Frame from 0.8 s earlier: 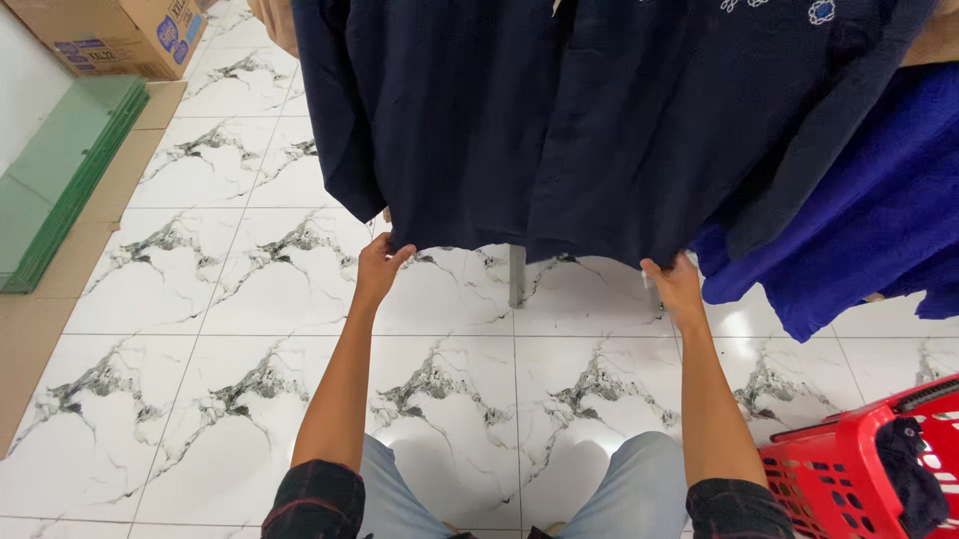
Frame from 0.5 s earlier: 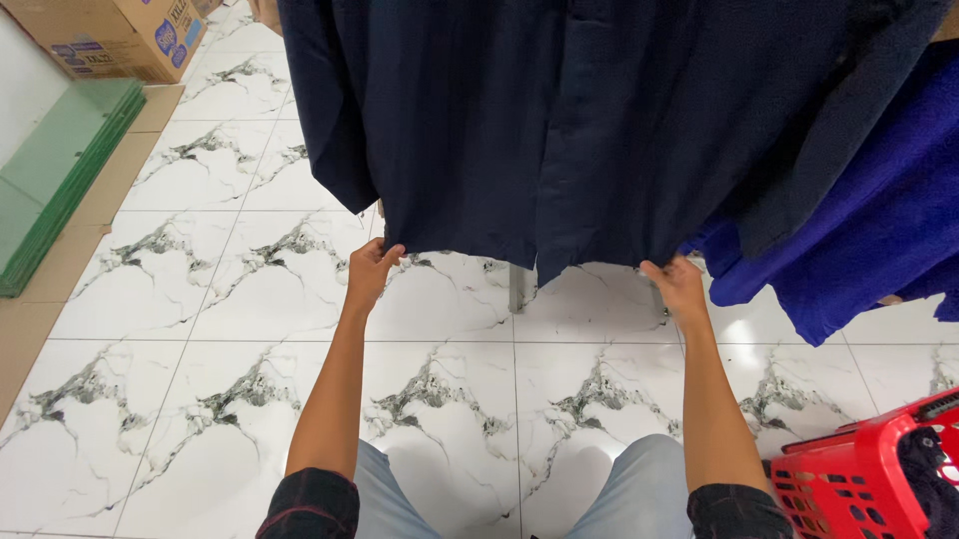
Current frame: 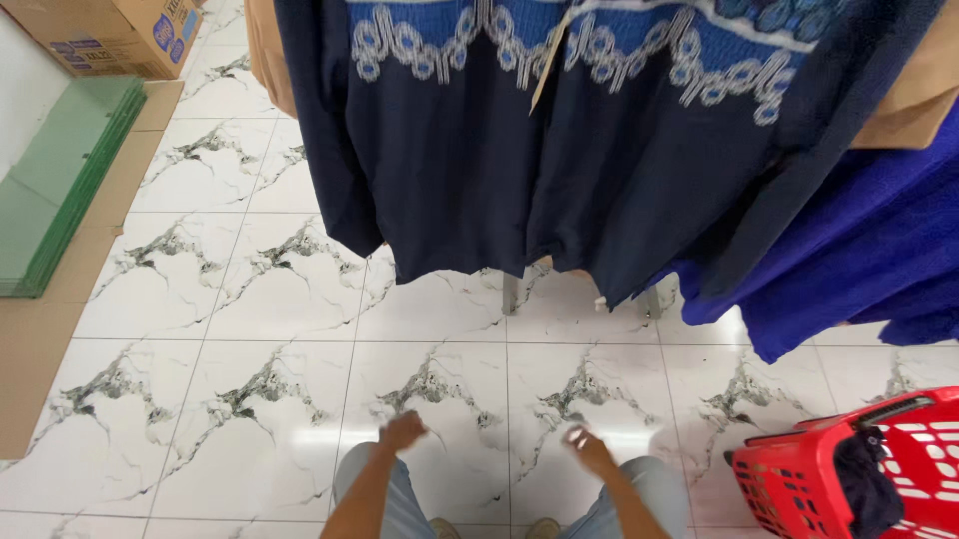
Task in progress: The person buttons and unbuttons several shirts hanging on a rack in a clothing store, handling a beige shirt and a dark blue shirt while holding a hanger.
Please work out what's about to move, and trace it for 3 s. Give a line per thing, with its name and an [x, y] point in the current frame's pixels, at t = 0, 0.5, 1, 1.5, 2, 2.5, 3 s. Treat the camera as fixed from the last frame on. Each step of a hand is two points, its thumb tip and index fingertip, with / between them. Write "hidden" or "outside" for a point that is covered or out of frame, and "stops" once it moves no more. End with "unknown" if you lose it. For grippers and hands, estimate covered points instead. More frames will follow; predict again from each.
left hand: [425, 428]/[432, 419] outside [451, 521]/[453, 529] [456, 452]/[455, 460] [465, 448]/[462, 461] [537, 451]/[544, 465] [612, 319]/[607, 321]
right hand: [582, 429]/[572, 426] outside [739, 538]/outside [709, 494]/[701, 503] [672, 328]/[663, 345] outside unknown

